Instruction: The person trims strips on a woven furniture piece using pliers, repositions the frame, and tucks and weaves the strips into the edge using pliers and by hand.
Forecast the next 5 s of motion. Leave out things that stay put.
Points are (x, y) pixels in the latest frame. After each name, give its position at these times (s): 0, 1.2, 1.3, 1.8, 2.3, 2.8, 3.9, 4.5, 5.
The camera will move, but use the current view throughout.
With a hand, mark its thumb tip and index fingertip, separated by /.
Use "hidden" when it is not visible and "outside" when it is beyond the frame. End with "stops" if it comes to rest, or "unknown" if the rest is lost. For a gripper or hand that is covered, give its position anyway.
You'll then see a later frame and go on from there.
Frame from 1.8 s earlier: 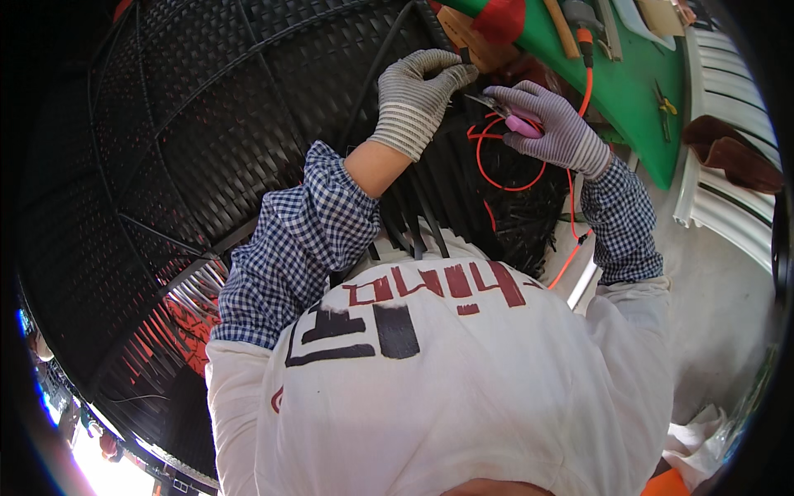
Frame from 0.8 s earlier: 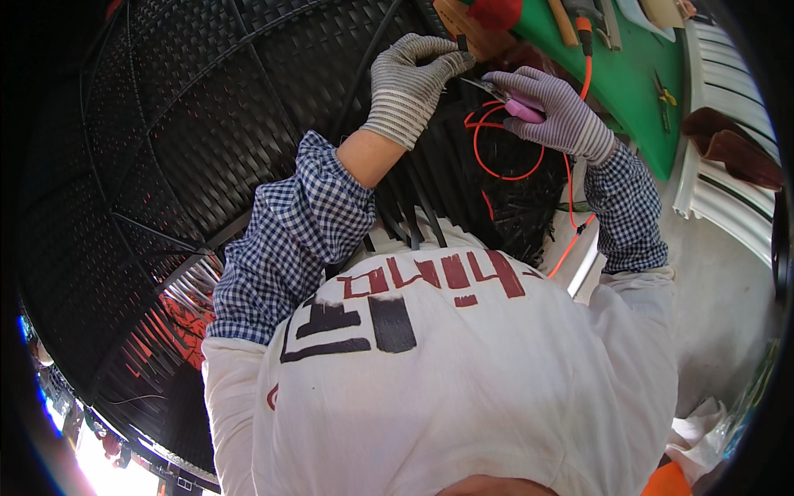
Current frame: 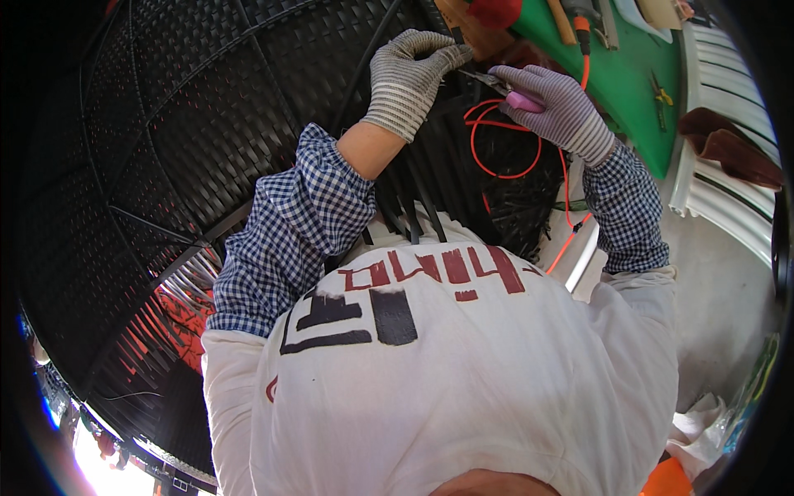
pink-handled cutting pliers: (511, 94) (643, 88) stops
black plastic rattan strip: (458, 38) (479, 62) (475, 63) (473, 70) (475, 100) (472, 106) (468, 110) stops
left hand: (461, 51)/(457, 42) (462, 56)/(461, 50) (469, 64)/(470, 58) (475, 74)/(478, 63) (461, 92)/(467, 83) (450, 103)/(458, 90) (445, 97)/(451, 89) stops
right hand: (504, 103)/(494, 65) (487, 79)/(486, 46) (482, 82)/(481, 56) (552, 132)/(550, 116) (494, 109)/(490, 88) (486, 112)/(477, 105) (479, 111)/(473, 117) (479, 114)/(468, 116) (473, 103)/(469, 105)

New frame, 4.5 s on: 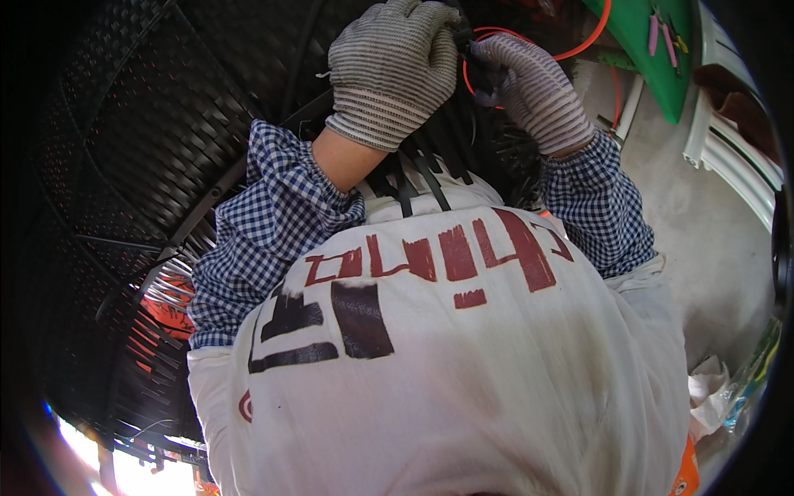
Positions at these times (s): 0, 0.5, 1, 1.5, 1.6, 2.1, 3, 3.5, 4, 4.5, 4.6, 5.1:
right hand: (480, 44)/(466, 46) (473, 32)/(466, 34) (487, 41)/(482, 30) (477, 39)/(470, 34) (474, 39)/(469, 36) (477, 33)/(471, 34) (485, 34)/(473, 22) (470, 60)/(464, 36) (471, 27)/(463, 26) (471, 38)/(465, 31) (471, 33)/(463, 28) (475, 40)/(469, 30)

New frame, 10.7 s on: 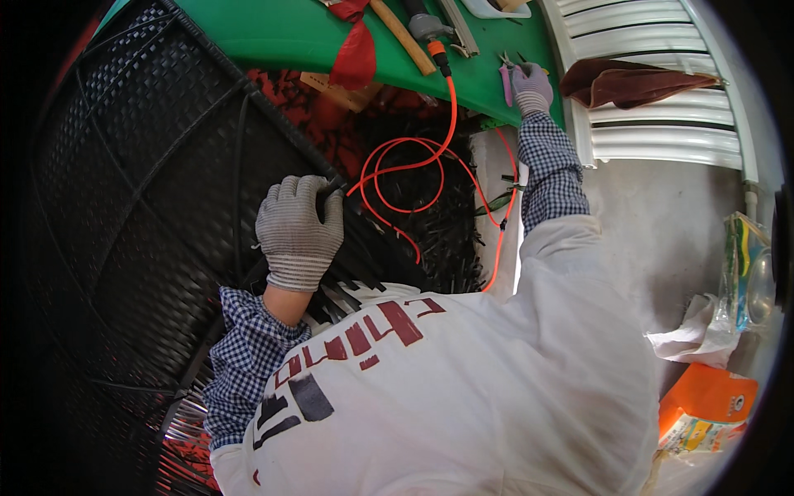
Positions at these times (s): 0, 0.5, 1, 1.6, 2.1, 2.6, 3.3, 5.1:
metal weaving tool with red ribbon: (349, 12) (349, 12) (325, 10) (368, 97) (380, 189) (376, 189) (373, 196) (372, 194)
right hand: (515, 63)/(523, 61) (508, 62)/(514, 63) outside (350, 32)/(346, 9) (406, 189)/(380, 168) (401, 187)/(376, 170) (392, 197)/(374, 174) (392, 193)/(373, 171)

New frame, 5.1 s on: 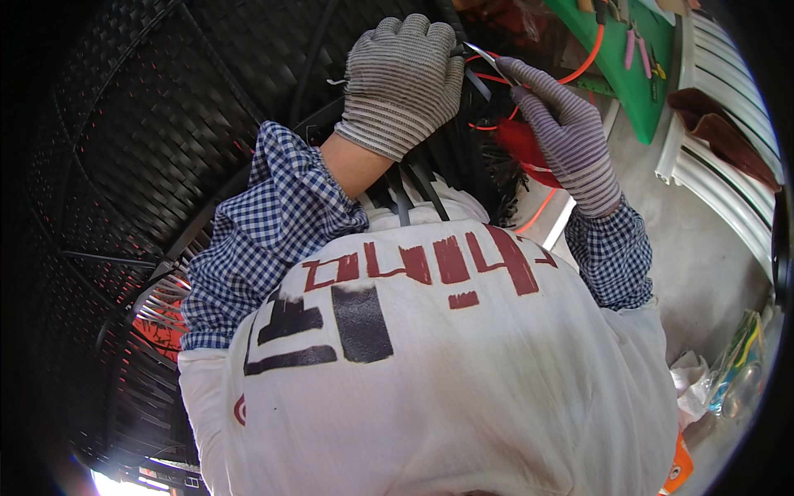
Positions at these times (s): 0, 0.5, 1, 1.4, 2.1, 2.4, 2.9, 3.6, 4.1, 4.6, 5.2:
metal weaving tool with red ribbon: (510, 81) (493, 72) (506, 94) (493, 97) (505, 79) (505, 75) (501, 76) (493, 71) (608, 82) (620, 53) (616, 79)
black plastic rattan strip: (458, 52) (454, 50) (451, 46) (449, 46) (452, 45) (452, 45) (450, 48) (447, 46) (442, 45) (431, 44) (435, 49)
left hand: (454, 56)/(444, 42) (453, 56)/(442, 42) (443, 49)/(432, 43) (442, 48)/(431, 42) (451, 47)/(432, 42) (451, 50)/(432, 45) (446, 53)/(432, 46) (439, 51)/(428, 45) (423, 46)/(421, 38) (417, 47)/(421, 34) (413, 48)/(414, 40)
right hand: (516, 92)/(506, 58) (497, 89)/(492, 57) (509, 101)/(502, 68) (496, 104)/(491, 72) (508, 89)/(501, 56) (512, 85)/(499, 53) (503, 82)/(495, 50) (496, 80)/(487, 50) (621, 48)/(630, 37) (643, 28)/(653, 21) (452, 75)/(441, 53)

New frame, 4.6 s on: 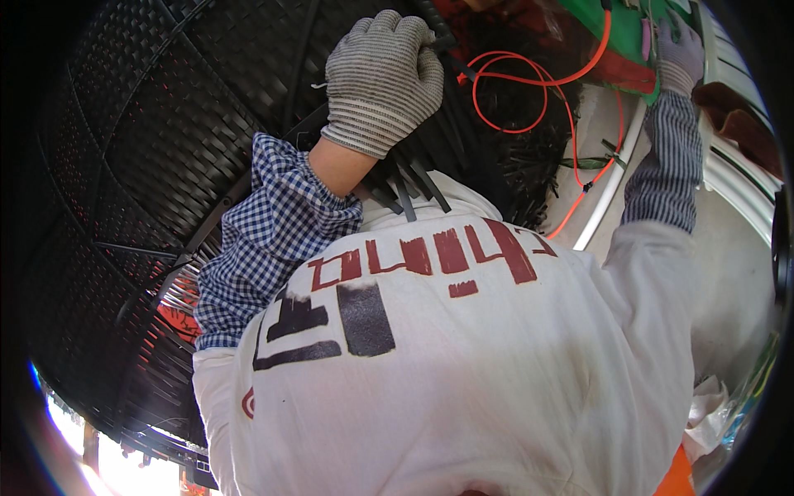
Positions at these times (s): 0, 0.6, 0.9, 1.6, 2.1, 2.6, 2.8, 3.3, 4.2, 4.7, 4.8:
metal weaving tool with red ribbon: (641, 52) (636, 72) stops
black plastic rattan strip: (443, 43) (446, 49) (451, 51) (457, 60) (466, 53) (469, 52) (467, 50) (468, 52) (471, 50) (485, 32) (466, 45)
right hand: (662, 24)/(671, 17) (466, 74)/(454, 53) (475, 65)/(457, 51) (466, 87)/(462, 63) (473, 54)/(465, 49) (484, 47)/(471, 44) (476, 48)/(468, 45) (480, 52)/(470, 50) (476, 48)/(470, 44) (495, 22)/(492, 16) (535, 15)/(535, 11)

